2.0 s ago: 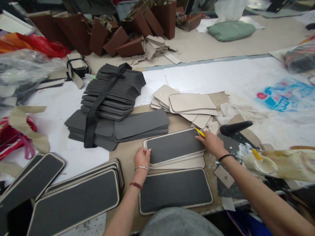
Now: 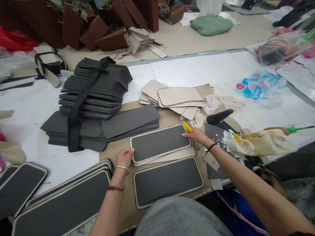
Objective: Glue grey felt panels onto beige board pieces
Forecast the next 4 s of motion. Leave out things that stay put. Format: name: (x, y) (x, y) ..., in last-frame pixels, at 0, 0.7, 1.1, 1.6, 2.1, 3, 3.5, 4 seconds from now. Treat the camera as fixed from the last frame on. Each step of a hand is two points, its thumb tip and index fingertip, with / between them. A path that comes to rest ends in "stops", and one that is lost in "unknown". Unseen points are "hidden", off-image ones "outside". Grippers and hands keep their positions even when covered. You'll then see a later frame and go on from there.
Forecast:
yellow-handled glue brush: (188, 127) (189, 126) (188, 127) (187, 129) (185, 130) (188, 129) (197, 127) (206, 126)
left hand: (135, 149)/(132, 153) (134, 148)/(128, 152) (136, 147)/(130, 151) (139, 149)/(135, 146) (168, 166)/(166, 152) (126, 148)/(126, 153) (125, 143)/(119, 140) (127, 145)/(125, 149)
right hand: (182, 135)/(186, 137) (183, 134)/(189, 135) (185, 133)/(188, 133) (184, 135)/(185, 133) (184, 136)/(184, 133) (185, 133)/(186, 131) (188, 134)/(191, 135) (192, 134)/(199, 136)

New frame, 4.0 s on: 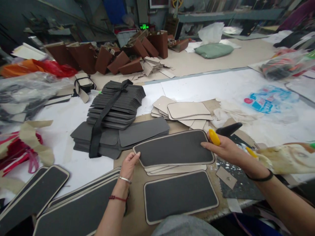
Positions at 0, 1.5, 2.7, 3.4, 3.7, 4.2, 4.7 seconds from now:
yellow-handled glue brush: (214, 137) (223, 186) (216, 181) (216, 180) (216, 180) stops
grey felt panel: (173, 149) (180, 197) (178, 194) (178, 195) (178, 195) (180, 193) (181, 190)
beige board piece: (173, 149) (180, 198) (178, 195) (178, 196) (179, 196) (181, 195) (181, 191)
right hand: (201, 144)/(209, 147) (214, 197)/(220, 199) (209, 188)/(215, 191) (210, 188)/(215, 190) stops

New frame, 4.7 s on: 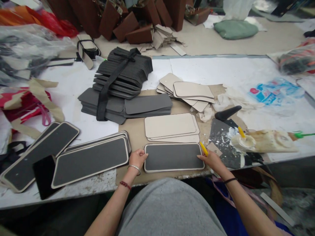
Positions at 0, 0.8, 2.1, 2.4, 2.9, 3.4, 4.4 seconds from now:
yellow-handled glue brush: (204, 149) (173, 118) (275, 142) (269, 142) (266, 144) (228, 134) (204, 118)
right hand: (199, 155)/(202, 157) (168, 114)/(167, 120) (265, 138)/(261, 140) (263, 141)/(261, 142) (256, 142)/(255, 145) (235, 134)/(234, 138) (199, 116)/(199, 119)

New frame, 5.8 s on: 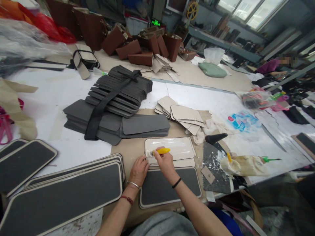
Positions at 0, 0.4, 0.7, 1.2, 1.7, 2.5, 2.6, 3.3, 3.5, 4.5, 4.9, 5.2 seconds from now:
yellow-handled glue brush: (159, 152) (195, 149) (195, 148) (164, 141) (201, 145) (167, 142) (160, 141) (203, 142) (200, 148) (203, 145) (170, 120) (162, 120)
left hand: (149, 163)/(149, 162) (148, 164)/(150, 162) (149, 164)/(150, 162) (149, 163)/(150, 162) (149, 164)/(150, 162) (150, 164)/(150, 162) (150, 164)/(150, 162) (150, 165)/(150, 162) (150, 164)/(150, 161) (150, 163)/(150, 162) (135, 132)/(126, 127) (133, 132)/(124, 128)
right hand: (157, 150)/(156, 152) (190, 147)/(189, 149) (190, 146)/(189, 148) (161, 139)/(160, 140) (197, 144)/(197, 145) (163, 140)/(161, 141) (158, 139)/(157, 140) (200, 140)/(198, 141) (200, 146)/(198, 147) (199, 143)/(199, 144) (169, 123)/(171, 126) (168, 125)/(167, 125)

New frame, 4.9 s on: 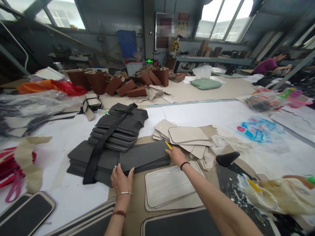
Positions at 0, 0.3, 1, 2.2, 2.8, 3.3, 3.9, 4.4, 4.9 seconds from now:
yellow-handled glue brush: (169, 146) (159, 150) (216, 155) (202, 174) (202, 173) (204, 171) (203, 170) (205, 171) (235, 225)
grey felt panel: (144, 155) (142, 154) (157, 156) (174, 183) (174, 182) (174, 184) (174, 183) (175, 184) (182, 233)
beige board piece: (172, 185) (172, 185) (172, 185) (172, 185) (172, 185) (175, 185) (175, 184) (175, 185) (182, 235)
left hand: (132, 168)/(123, 164) (130, 168)/(121, 165) (122, 170)/(121, 169) (152, 188)/(149, 195) (150, 188)/(147, 191) (150, 187)/(146, 188) (152, 186)/(146, 195) (152, 185)/(148, 192) (148, 235)/outside
right hand: (168, 151)/(171, 152) (165, 154)/(164, 154) (203, 162)/(200, 160) (201, 180)/(204, 182) (201, 180)/(204, 181) (201, 181)/(204, 179) (200, 179)/(206, 182) (201, 179)/(207, 182) (224, 235)/outside

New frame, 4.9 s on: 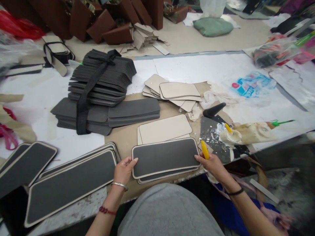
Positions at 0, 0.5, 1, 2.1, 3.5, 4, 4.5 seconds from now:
yellow-handled glue brush: (205, 150) (202, 157) (205, 149) (183, 118) hidden (158, 133) (194, 121)
grey felt panel: (165, 157) (165, 163) stops
beige board piece: (165, 158) (166, 164) stops
left hand: (138, 159)/(136, 163) (141, 164)/(136, 171) (138, 161)/(135, 161) (146, 146)/(148, 142) (145, 146)/(147, 142) (145, 146)/(146, 145) (145, 146)/(145, 145)
right hand: (196, 156)/(201, 160) (195, 162)/(200, 166) (201, 151)/(202, 156) (179, 117)/(180, 118) unknown

